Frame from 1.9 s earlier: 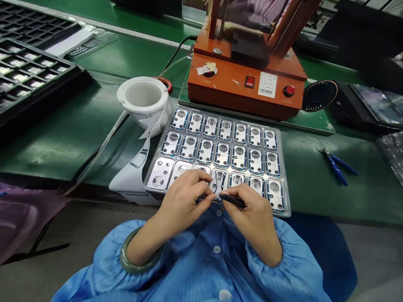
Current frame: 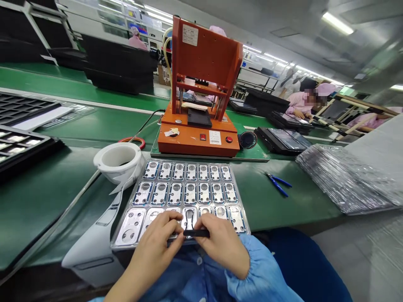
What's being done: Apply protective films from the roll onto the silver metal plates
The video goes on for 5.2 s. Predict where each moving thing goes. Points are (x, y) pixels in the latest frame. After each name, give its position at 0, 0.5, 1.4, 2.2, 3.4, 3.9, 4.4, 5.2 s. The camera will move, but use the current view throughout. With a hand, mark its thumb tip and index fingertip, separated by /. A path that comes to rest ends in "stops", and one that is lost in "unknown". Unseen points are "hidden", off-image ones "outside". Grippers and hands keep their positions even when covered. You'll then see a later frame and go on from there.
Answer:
black tweezers: (196, 233) (200, 234) (202, 230) (201, 236) (197, 250) (195, 252) (203, 255) (201, 240)
silver metal plate: (190, 219) (190, 219) (186, 215) (184, 218) (176, 231) (175, 234) (177, 232) (179, 238)
dark blue film outline: (190, 221) (190, 220) (185, 215) (184, 218) (176, 231) (175, 234) (177, 232) (178, 239)
left hand: (180, 232)/(179, 237) (179, 231)/(180, 238) (173, 229)/(177, 212) (174, 229)/(177, 215) (167, 223)/(173, 216) (166, 223)/(172, 222) (169, 221)/(172, 221) (169, 223)/(173, 230)
right hand: (198, 233)/(197, 235) (202, 238)/(196, 236) (193, 226)/(192, 226) (191, 231)/(191, 231) (186, 242)/(186, 246) (184, 247)/(185, 252) (190, 246)/(186, 246) (186, 245)/(186, 241)

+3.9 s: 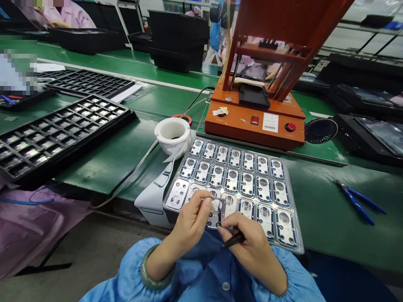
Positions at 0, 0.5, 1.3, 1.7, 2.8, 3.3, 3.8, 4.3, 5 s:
black tweezers: (234, 240) (242, 247) (241, 230) (243, 228) (241, 227) (242, 225) (234, 228) (244, 226) (231, 232)
silver metal plate: (214, 213) (216, 212) (217, 218) (219, 220) (218, 238) (220, 239) (215, 211) (216, 207) (227, 203)
dark blue film outline: (214, 213) (216, 212) (217, 218) (219, 220) (218, 238) (220, 239) (215, 211) (216, 207) (227, 203)
left hand: (207, 200)/(211, 201) (210, 200)/(212, 199) (210, 202)/(212, 208) (213, 204)/(214, 210) (216, 217)/(215, 225) (216, 219)/(215, 227) (207, 197)/(208, 203) (209, 194)/(209, 197) (224, 199)/(222, 198)
right hand: (222, 230)/(223, 235) (229, 231)/(224, 230) (225, 228)/(225, 224) (227, 224)/(224, 217) (225, 225)/(226, 234) (228, 224)/(229, 235) (224, 232)/(226, 235) (230, 225)/(226, 222) (226, 221)/(221, 223)

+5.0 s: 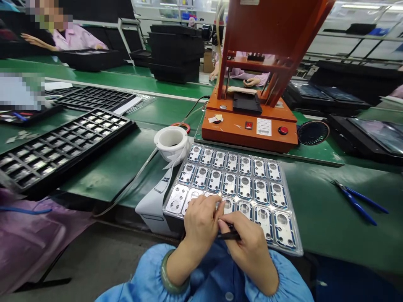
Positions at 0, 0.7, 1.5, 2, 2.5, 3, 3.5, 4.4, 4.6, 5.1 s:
black tweezers: (229, 235) (192, 239) (161, 243) (168, 228) (164, 233) (225, 236) (229, 235) (231, 216) (227, 216) (221, 219)
dark blue film outline: hidden (151, 219) (144, 228) (144, 232) (161, 227) (185, 220) (193, 219) (206, 203) stops
white film backing strip: (156, 194) (156, 194) (156, 203) (159, 204) (158, 196) stops
left hand: (222, 202)/(221, 201) (151, 237)/(148, 232) (145, 234)/(149, 232) (142, 236)/(143, 235) (138, 264)/(140, 262) (177, 224)/(177, 221) (175, 225)/(173, 206) (202, 208)/(203, 210) (203, 211)/(202, 213) (202, 212)/(201, 216)
right hand: (224, 225)/(220, 226) (204, 249)/(198, 251) (159, 243)/(151, 241) (154, 232)/(157, 228) (154, 240)/(156, 245) (209, 233)/(207, 227) (211, 227)/(211, 236) (220, 212)/(219, 216) (218, 213)/(217, 218) (216, 216)/(214, 220)

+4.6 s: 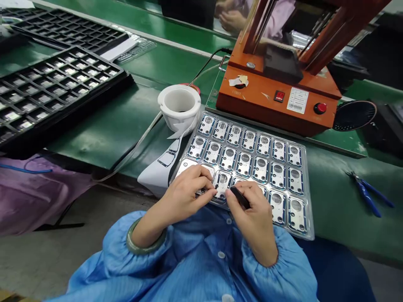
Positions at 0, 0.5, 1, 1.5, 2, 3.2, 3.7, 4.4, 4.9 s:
black tweezers: (240, 198) (233, 200) (233, 200) (233, 200) (232, 200) (231, 203) (230, 201) (233, 203) (239, 207)

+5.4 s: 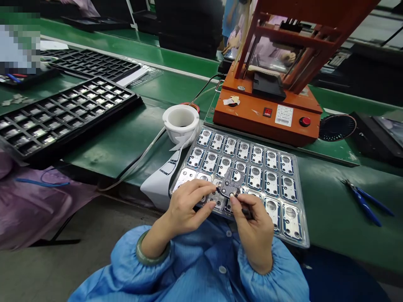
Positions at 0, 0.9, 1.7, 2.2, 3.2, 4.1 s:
black tweezers: (246, 211) (244, 212) (239, 218) (237, 221) (234, 226) (231, 235)
silver metal plate: (231, 183) (230, 187) (222, 194) (218, 195) (212, 201) (216, 198)
dark blue film outline: (230, 185) (230, 187) (222, 193) (218, 195) (213, 202) (216, 198)
left hand: (211, 203)/(217, 190) (220, 194)/(221, 187) (213, 192)/(212, 198) (209, 189)/(210, 198) (204, 188)/(207, 198) (208, 182)/(207, 195)
right hand: (234, 201)/(234, 201) (234, 201)/(233, 202) (229, 206)/(228, 206) (226, 211)/(225, 214) (225, 216)/(222, 219) (227, 215)/(223, 204)

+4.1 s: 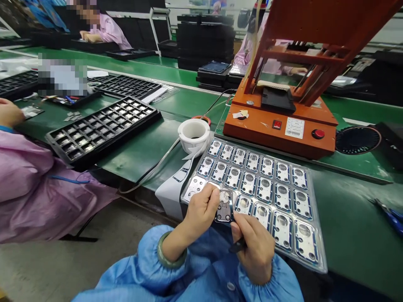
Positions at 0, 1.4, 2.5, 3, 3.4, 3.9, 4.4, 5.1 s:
black tweezers: (238, 245) (253, 222) (253, 220) (250, 220) (243, 225) (242, 229) (257, 225) (252, 229)
silver metal plate: (224, 206) (223, 226) (224, 228) (223, 228) (222, 207) (224, 204) (230, 203) (225, 204)
dark blue film outline: (224, 206) (223, 226) (224, 228) (223, 228) (222, 207) (224, 204) (230, 203) (225, 204)
left hand: (216, 190)/(215, 203) (222, 205)/(218, 218) (224, 206)/(218, 217) (224, 208)/(218, 221) (215, 192)/(216, 204) (216, 190)/(217, 200) (228, 192)/(225, 188) (211, 205)/(216, 203)
right hand: (235, 225)/(230, 213) (237, 212)/(236, 223) (237, 214)/(231, 215) (238, 220)/(235, 223) (230, 225)/(230, 227) (235, 227)/(234, 229) (240, 213)/(236, 215) (237, 218)/(234, 219)

